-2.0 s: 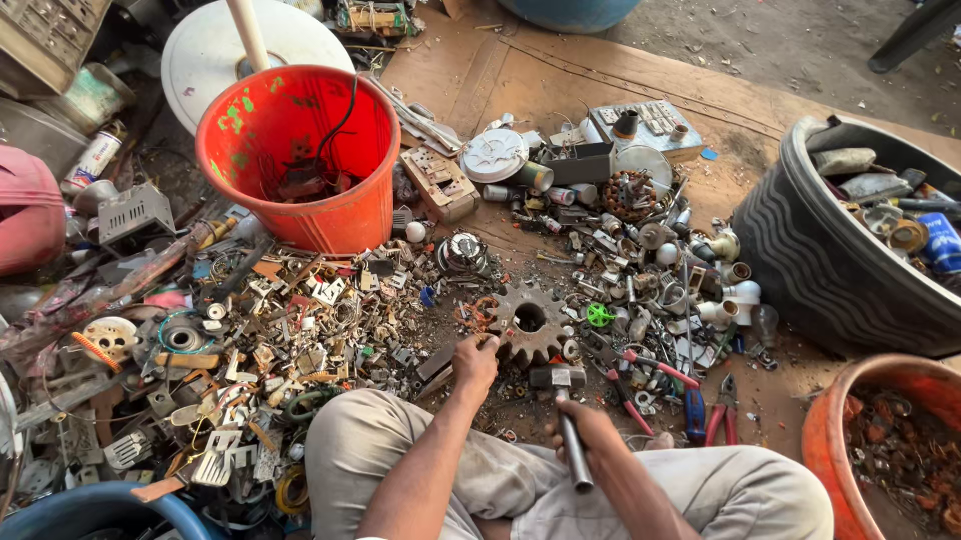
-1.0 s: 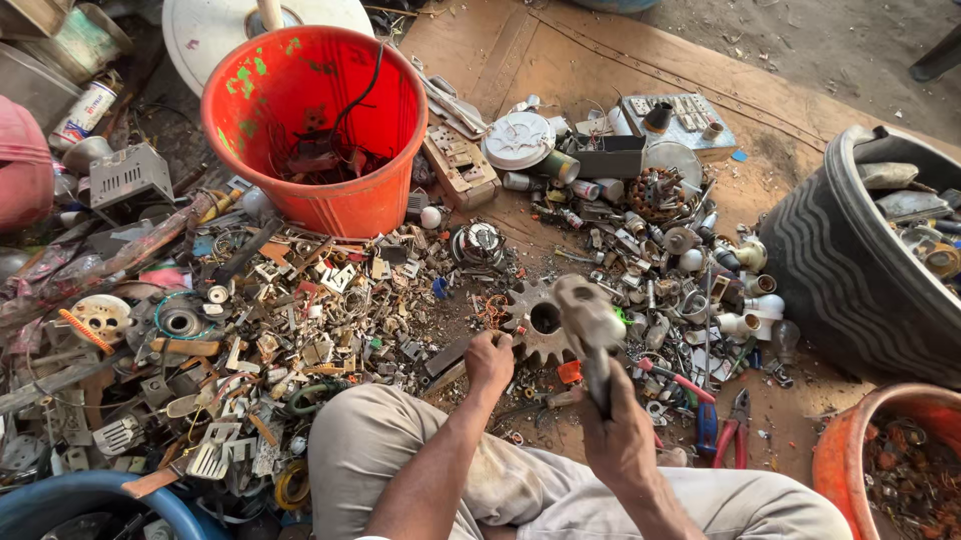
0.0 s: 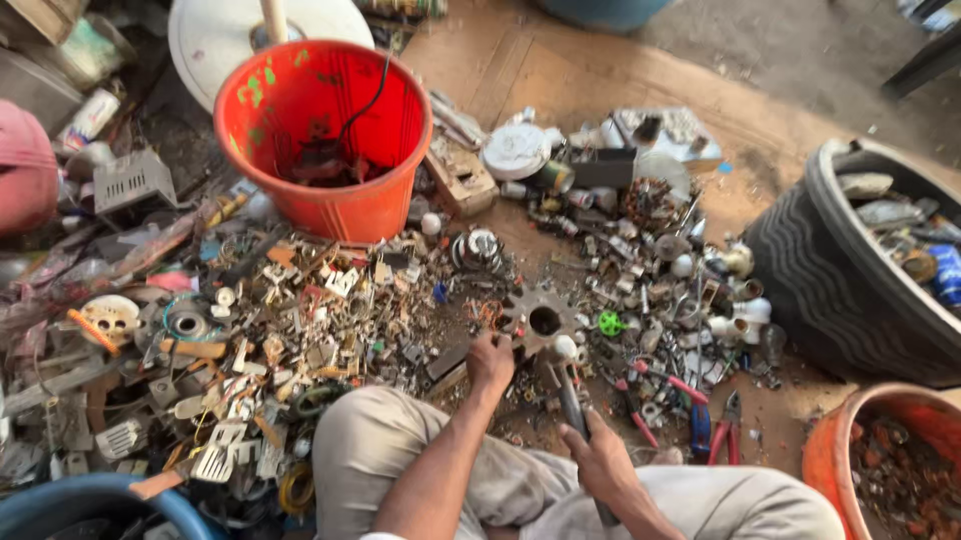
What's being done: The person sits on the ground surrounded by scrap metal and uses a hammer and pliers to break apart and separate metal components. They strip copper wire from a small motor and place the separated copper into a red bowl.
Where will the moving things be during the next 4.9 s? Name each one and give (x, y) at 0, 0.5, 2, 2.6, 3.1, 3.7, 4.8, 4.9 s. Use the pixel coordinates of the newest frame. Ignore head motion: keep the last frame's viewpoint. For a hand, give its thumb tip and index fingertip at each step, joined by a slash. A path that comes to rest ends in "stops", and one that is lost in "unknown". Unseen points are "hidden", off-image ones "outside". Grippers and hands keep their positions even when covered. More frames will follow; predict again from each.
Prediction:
steel hammer: (574, 408) (582, 406) (590, 402) (581, 395) (557, 358) (573, 365) (596, 435) (596, 435)
small copper-wound motor part: (505, 341) (509, 327) (524, 325) (514, 346) (514, 347) (517, 350) (553, 459) (553, 460)
left hand: (505, 339)/(503, 349) (507, 328)/(491, 314) (523, 320)/(523, 319) (524, 351)/(505, 343) (511, 348)/(509, 358) (522, 351)/(510, 355) (545, 472)/(550, 461) (544, 477)/(551, 468)
right hand: (565, 420)/(578, 424) (567, 423)/(577, 428) (570, 420)/(576, 422) (565, 418)/(573, 416) (564, 390)/(574, 363) (570, 387)/(573, 370) (572, 452)/(561, 450) (565, 461)/(557, 459)

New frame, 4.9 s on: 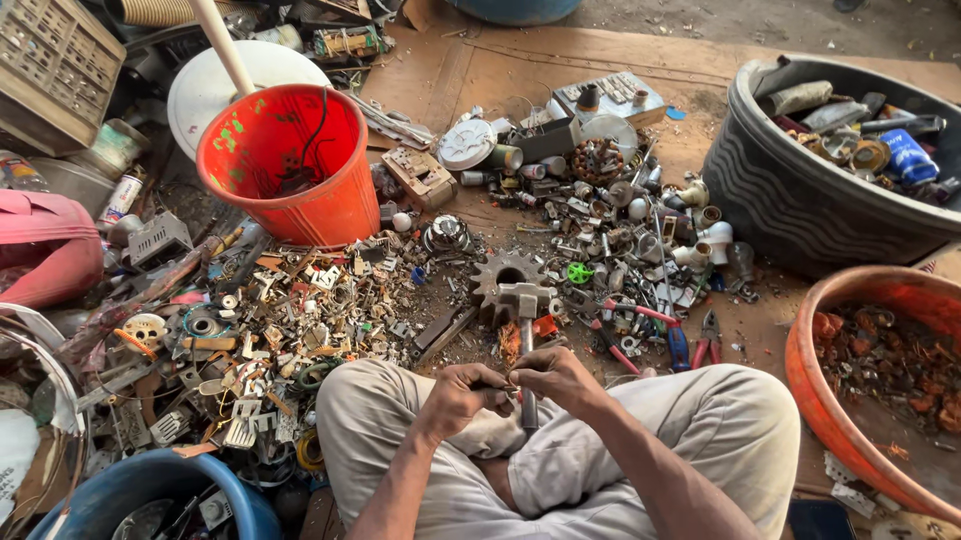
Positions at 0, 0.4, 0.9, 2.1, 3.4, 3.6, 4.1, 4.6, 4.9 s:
steel hammer: (527, 339) (527, 339) (527, 339) (503, 302) (526, 321) stops
small copper-wound motor part: (508, 381) (502, 370) (483, 317) (479, 296) (470, 302) (495, 314) (507, 342) (474, 354) (489, 356)
left hand: (501, 396)/(506, 388) (494, 382)/(498, 369) (470, 322)/(471, 318) (469, 297)/(472, 288) (467, 299)/(468, 292) (478, 313)/(481, 306) (497, 340)/(508, 339) (458, 329)/(467, 332) (477, 343)/(487, 342)
right hand: (517, 379)/(513, 382) (511, 372)/(509, 372) (538, 343)/(552, 330) (511, 329)/(525, 308) (516, 332)/(528, 337) (513, 326)/(521, 304) (513, 341)/(510, 333) (522, 344)/(519, 349) (547, 314)/(540, 317)

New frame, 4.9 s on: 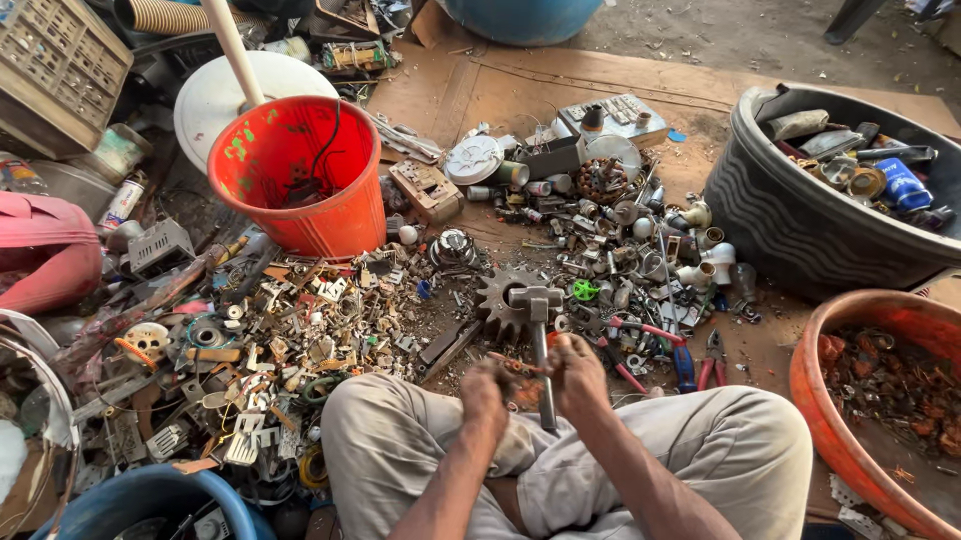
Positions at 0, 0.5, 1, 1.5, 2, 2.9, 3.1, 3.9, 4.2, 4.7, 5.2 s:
small copper-wound motor part: (500, 376) (461, 346) (439, 352) (403, 343) (440, 329) hidden hidden hidden hidden hidden hidden
bunch of thin copper wire: (524, 369) (561, 345) (564, 352) (576, 341) (581, 347) (591, 357) (590, 344) (466, 372) (485, 361) (569, 391) (557, 408)
left hand: (488, 363)/(499, 363) (447, 335)/(457, 338) (414, 347)/(430, 343) (376, 332)/(386, 328) (428, 326)/(436, 322) (577, 337)/(590, 341) (578, 342)/(592, 333) (468, 361)/(475, 359) (483, 365)/(492, 363) (517, 390)/(553, 384) (549, 389)/(541, 363)
right hand: (560, 336)/(553, 339) (689, 320)/(686, 326) (715, 329)/(713, 339) (793, 330)/(786, 331) (750, 313)/(750, 318) (711, 321)/(708, 321) (587, 369)/(599, 339) (537, 437)/(537, 399) (578, 403)/(566, 396) (584, 365)/(576, 361) (547, 393)/(539, 375)

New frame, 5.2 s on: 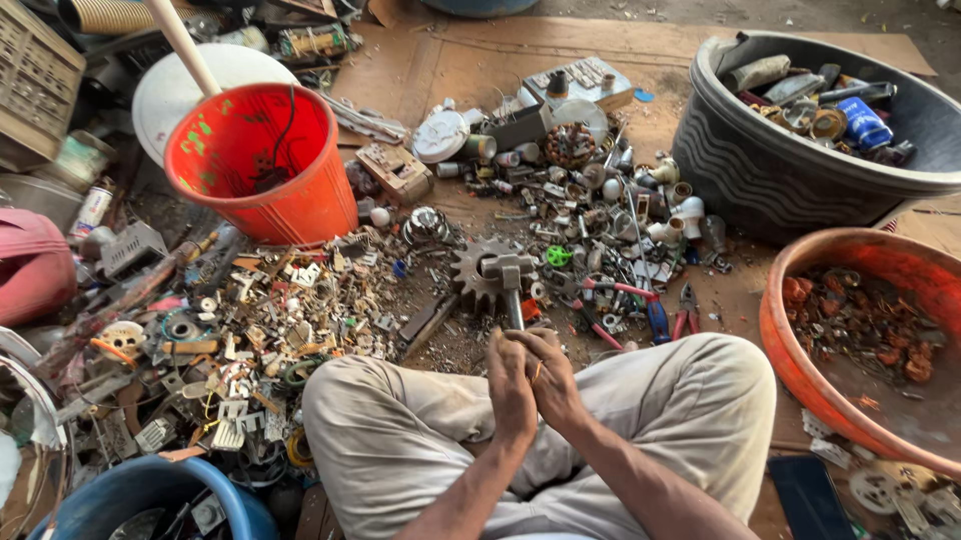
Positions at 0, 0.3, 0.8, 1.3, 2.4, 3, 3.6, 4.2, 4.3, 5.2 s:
bunch of thin copper wire: (530, 368) (526, 374) (521, 385) hidden (509, 353) hidden hidden hidden hidden hidden
left hand: (519, 348)/(512, 326) (509, 338)/(519, 329) (514, 360)/(531, 351) (540, 375)/(538, 333) (502, 343)/(509, 363) (533, 351)/(536, 329) (472, 334)/(456, 313) (416, 285)/(414, 277) (411, 287)/(411, 284) (453, 284)/(445, 284)
right hand: (520, 354)/(511, 337) (513, 366)/(510, 333) (527, 352)/(519, 326) (560, 327)/(550, 320) (534, 351)/(521, 330) (547, 339)/(534, 322) (523, 365)/(500, 363) (835, 282)/(828, 273) (892, 284)/(867, 292) (638, 264)/(641, 267)

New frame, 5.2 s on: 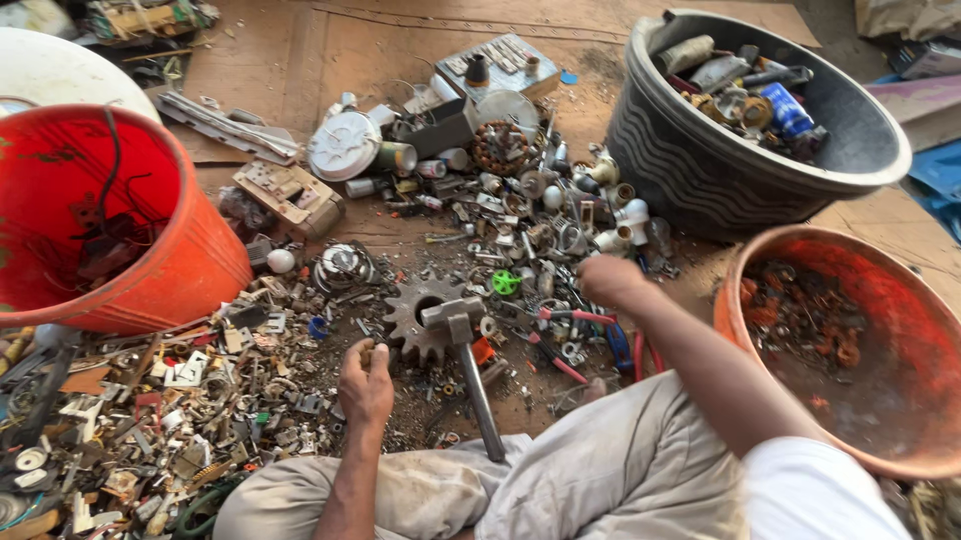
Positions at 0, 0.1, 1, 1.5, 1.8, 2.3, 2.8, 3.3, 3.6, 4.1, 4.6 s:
steel hammer: (470, 364) (470, 364) (470, 364) (470, 364) (466, 362) (461, 355) (450, 358) (451, 359) (454, 362) (466, 346) (489, 391)
small shiny metal fitting: hidden (579, 259) (489, 399) (444, 367) (397, 336) (403, 348) (406, 346) (405, 352) (402, 345) (409, 353) (411, 380)
left hand: (381, 347)/(371, 343) (382, 347)/(370, 342) (468, 409)/(476, 398) (429, 380)/(428, 370) (405, 350)/(398, 343) (409, 354)/(403, 347) (410, 354)/(402, 348) (406, 356)/(404, 354) (407, 353)/(405, 352) (408, 353)/(398, 350) (413, 377)/(413, 370)
right hand: (587, 283)/(588, 283) (579, 283)/(580, 282) (510, 414)/(496, 391) (486, 374)/(485, 350) (466, 375)/(464, 384) (466, 388)/(475, 364) (461, 389)/(467, 369) (462, 388)/(469, 366) (463, 393)/(468, 370) (474, 384)/(482, 370) (470, 405)/(495, 409)

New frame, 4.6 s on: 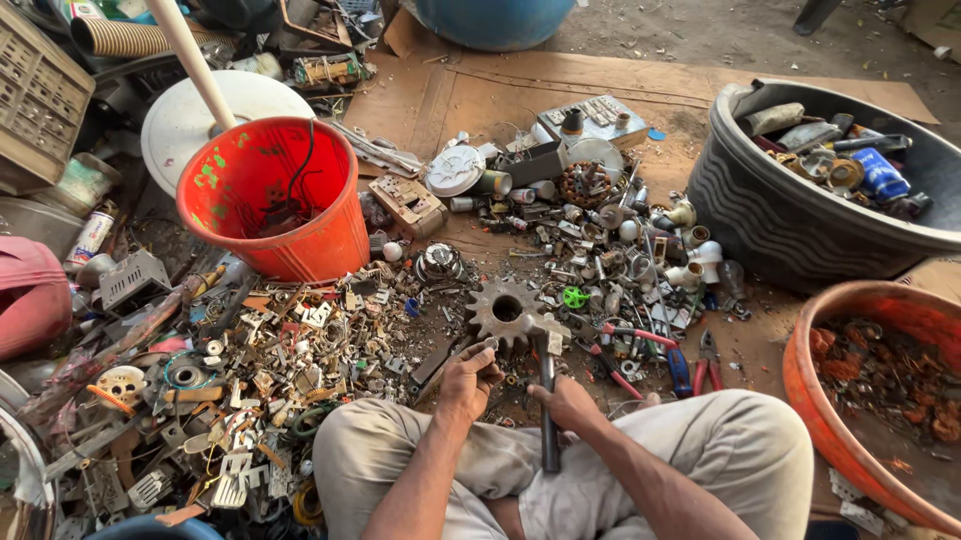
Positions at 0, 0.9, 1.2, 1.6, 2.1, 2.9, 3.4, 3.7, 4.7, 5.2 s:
steel hammer: (548, 384) (572, 394) stops
small shiny metal fitting: (485, 351) (512, 368) (510, 366) (516, 371) (517, 374) (613, 343) (697, 316) hidden hidden hidden
round metal socket piece: hidden hidden hidden hidden hidden hidden hidden hidden (649, 277) (534, 364)
left hand: (487, 348)/(488, 344) (502, 368)/(509, 369) (500, 370)/(506, 366) (512, 377)/(520, 376) (509, 371)/(515, 365) (482, 357)/(490, 358) (488, 350)/(493, 353) (487, 351)/(493, 354) (493, 350)/(500, 351) (498, 350)/(526, 343)
right hand: (530, 389)/(551, 400) (530, 380)/(528, 374) (525, 382)/(523, 364) (526, 378)/(521, 367) (528, 376)/(524, 352) (627, 328)/(601, 328) (716, 296)/(682, 304) (890, 185)/(848, 189) (642, 278)/(643, 275) (545, 349)/(545, 359)

